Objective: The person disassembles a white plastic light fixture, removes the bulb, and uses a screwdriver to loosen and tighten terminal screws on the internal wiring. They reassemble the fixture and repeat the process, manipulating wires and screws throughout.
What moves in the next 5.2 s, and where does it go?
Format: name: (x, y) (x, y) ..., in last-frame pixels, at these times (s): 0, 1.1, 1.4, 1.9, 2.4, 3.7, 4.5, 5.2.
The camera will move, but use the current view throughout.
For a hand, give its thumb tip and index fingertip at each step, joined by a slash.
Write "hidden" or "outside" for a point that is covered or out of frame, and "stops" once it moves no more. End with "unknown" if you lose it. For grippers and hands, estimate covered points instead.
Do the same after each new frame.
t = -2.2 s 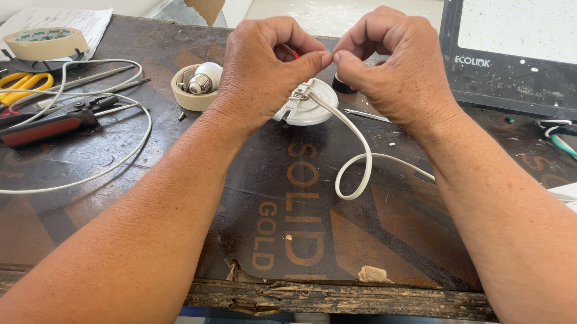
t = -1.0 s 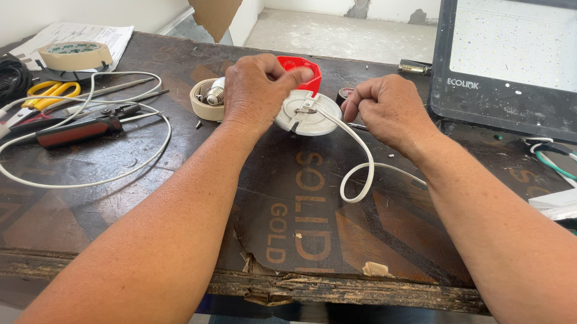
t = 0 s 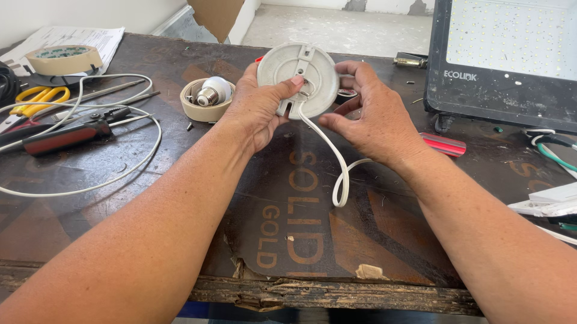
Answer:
white round lamp holder: (298, 80) (377, 65) (350, 64) (248, 150) (233, 127) (291, 115) (305, 117) (315, 107)
red octagonal junction box: (260, 60) (260, 60) (260, 60) (260, 60) (299, 111) (293, 152) (294, 155) (312, 144)
white flat electrical cord: (344, 176) (343, 177) (306, 194) (323, 198) (323, 152) (484, 127) (484, 127) (462, 118)
left hand: (298, 81)/(278, 62) (383, 82)/(389, 98) (269, 61)/(321, 108) (247, 98)/(258, 105) (218, 66)/(254, 69) (272, 52)/(277, 77) (289, 55)/(293, 83) (311, 72)/(306, 63)
right hand: (320, 123)/(337, 74) (388, 69)/(380, 86) (353, 80)/(363, 53) (316, 140)/(317, 86) (319, 120)/(304, 123) (305, 121)/(346, 70) (300, 157)/(341, 93) (314, 164)/(347, 67)

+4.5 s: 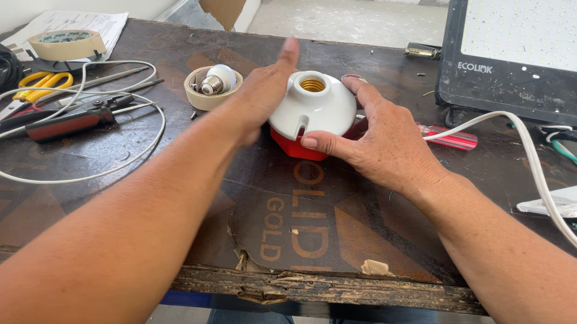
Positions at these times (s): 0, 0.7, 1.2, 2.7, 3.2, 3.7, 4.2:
white round lamp holder: (312, 105) (322, 94) (322, 92) (328, 93) (292, 72) (313, 83) (314, 82)
red octagonal junction box: (299, 145) (318, 134) (321, 130) (294, 123) (284, 108) (303, 119) (306, 118)
red-handled screwdriver: (431, 134) (431, 134) (431, 134) (431, 134) (431, 134) (410, 132) (404, 16)
white flat electrical cord: (496, 113) (475, 107) (452, 116) (478, 111) (427, 112) (393, 102) (387, 107)
left hand: (296, 41)/(298, 72) (319, 58)/(313, 50) (317, 55)/(310, 57) (307, 54)/(311, 65) (275, 38)/(280, 48) (296, 53)/(285, 67) (298, 56)/(285, 70)
right hand: (306, 146)/(348, 81) (320, 154)/(356, 54) (310, 153)/(358, 55) (316, 147)/(367, 63) (446, 58)/(443, 61) (428, 150)/(433, 133) (426, 31)/(427, 13)

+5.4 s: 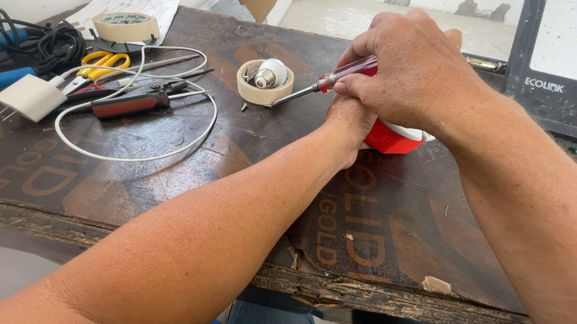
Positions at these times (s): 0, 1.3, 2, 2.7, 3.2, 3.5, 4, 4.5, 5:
white round lamp holder: (404, 129) (406, 129) (368, 108) stops
red octagonal junction box: (391, 139) (391, 139) (360, 142) (366, 144) stops
red-handled screwdriver: (326, 83) (327, 85) (477, 55) (466, 89) (450, 97) (452, 96) (454, 94) (456, 92) (448, 100)
small metal screw: (270, 107) (273, 110) (381, 38) (373, 52) (363, 64) hidden hidden hidden (349, 64)
left hand: (391, 87)/(378, 93) (390, 89)/(376, 93) (342, 77)/(326, 95) (363, 54)/(366, 57) (363, 58)/(357, 64) (368, 72)/(357, 66) (369, 72)/(361, 66) (362, 64)/(361, 64) (343, 61)/(350, 65)
right hand: (338, 89)/(346, 69) (349, 87)/(348, 67) (495, 65)/(498, 55) (487, 99)/(471, 101) (466, 107)/(452, 107) (465, 107)/(453, 109) (468, 105)/(454, 106) (469, 104)/(456, 106) (460, 112)/(450, 105)

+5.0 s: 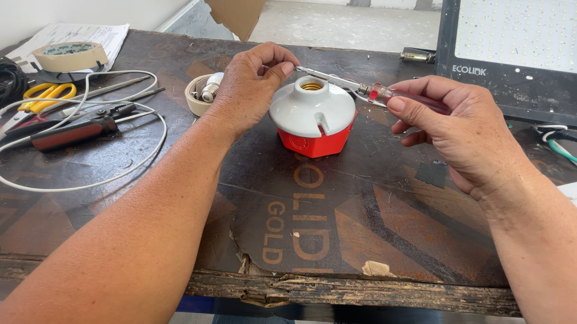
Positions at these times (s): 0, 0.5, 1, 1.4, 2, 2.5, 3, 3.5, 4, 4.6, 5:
white round lamp holder: (312, 107) (312, 107) (312, 107) (312, 107) (312, 107) (312, 107) (312, 107) (333, 103) (307, 96) (311, 91) (323, 98)
red octagonal junction box: (314, 141) (314, 141) (314, 141) (314, 141) (314, 141) (314, 141) (314, 141) (319, 135) (274, 70) (307, 59) (323, 99)
red-handled screwdriver: (374, 94) (376, 90) (375, 91) (377, 90) (376, 89) (376, 90) (363, 67) (369, 81) (390, 63) (443, 38) (379, 51)
small metal screw: (295, 68) (295, 68) (293, 71) (295, 70) (296, 72) (300, 66) (314, 8) (338, 23) outside hidden hidden
white flat electrical cord: (365, 100) (365, 100) (365, 100) (365, 100) (365, 100) (365, 100) (365, 100) (452, 113) (384, 106) (394, 108) (465, 134)
left hand: (288, 66)/(296, 69) (289, 67)/(297, 70) (288, 67)/(296, 71) (290, 66)/(297, 70) (292, 69)/(295, 73) (292, 54)/(293, 46) (266, 81)/(266, 97) (314, 71)/(316, 80) (306, 81)/(290, 47) (305, 64)/(295, 45) (304, 60)/(310, 57)
right hand: (393, 104)/(387, 97) (394, 104)/(392, 91) (394, 107)/(392, 93) (396, 107)/(395, 91) (392, 107)/(395, 89) (394, 101)/(393, 91) (380, 74)/(369, 82) (379, 89)/(372, 91) (403, 79)/(395, 81) (425, 74)/(422, 59) (367, 79)/(368, 68)

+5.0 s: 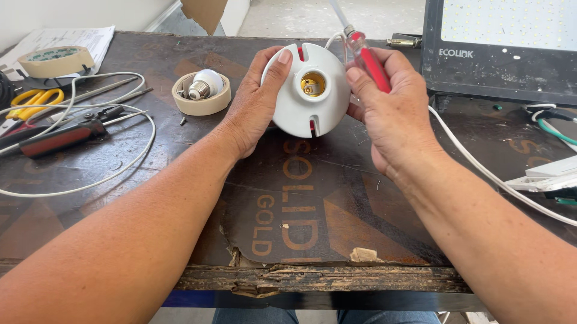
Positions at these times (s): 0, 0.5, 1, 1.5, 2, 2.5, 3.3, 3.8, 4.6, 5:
white round lamp holder: (307, 90) (314, 96) (323, 138) (328, 133) (328, 133) (327, 123) (326, 121) (324, 93) (406, 58) (413, 55)
red octagonal junction box: (305, 90) (292, 130) (308, 80) (310, 77) (309, 76) (309, 75) (307, 74) (289, 99) (312, 99) (305, 88)
red-handled screwdriver: (355, 40) (341, 52) (342, 50) (420, 69) (403, 151) (393, 154) stops
white flat electrical cord: (437, 117) (426, 110) (389, 104) (389, 104) (389, 104) (389, 104) (408, 106) (419, 111) (355, 98) (352, 97)
left hand: (287, 53)/(294, 50) (279, 53)/(290, 67) (303, 76)/(305, 63) (298, 79)/(299, 64) (298, 78)/(296, 64) (279, 48)/(300, 56) (278, 49)/(303, 62) (279, 54)/(305, 63) (289, 63)/(296, 65) (270, 53)/(283, 54)
right hand: (349, 69)/(350, 59) (342, 84)/(348, 63) (342, 81)/(349, 62) (426, 95)/(430, 92) (410, 171)/(431, 143) (298, 174)/(344, 85) (307, 169)/(345, 88) (300, 143)/(339, 67) (410, 48)/(409, 49) (449, 36)/(405, 39)

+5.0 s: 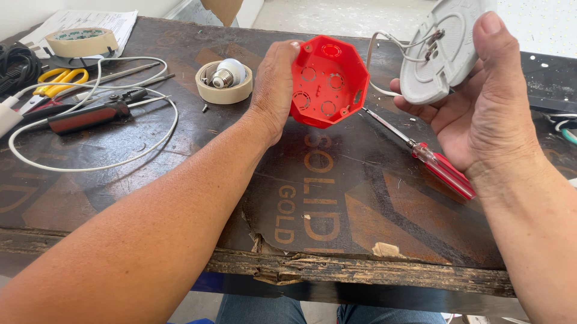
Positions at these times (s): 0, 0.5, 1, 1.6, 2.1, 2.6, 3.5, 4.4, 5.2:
white round lamp holder: (445, 50) (446, 46) (445, 49) (446, 50) (413, 54) (321, 89) (336, 122) (336, 122) (309, 102)
red octagonal junction box: (328, 81) (324, 86) (298, 87) (298, 77) (248, 77) stops
red-handled screwdriver: (420, 151) (420, 151) (420, 151) (420, 151) (420, 151) (426, 149) (421, 136) (445, 117) (392, 139)
small metal screw: (363, 109) (363, 109) (363, 109) (363, 109) (365, 108) (366, 107) hidden hidden (213, 111)
white flat electrical cord: (380, 90) (371, 85) (371, 87) (373, 89) (345, 36) (396, 109) (403, 98) stops
left hand: (294, 43)/(305, 46) (305, 41)/(301, 53) (272, 44)/(280, 59) (261, 50)/(275, 62) (352, 61)/(352, 110) (312, 60)/(309, 66) (338, 94)/(341, 92) (276, 87)/(250, 121) (293, 71)/(295, 56)
right hand: (494, 28)/(436, 33) (504, 29)/(418, 46) (516, 30)/(416, 43) (527, 27)/(422, 34) (506, 32)/(375, 49) (423, 164)/(444, 155) (425, 141)/(431, 148) (451, 126)/(443, 128) (407, 134)/(406, 160)

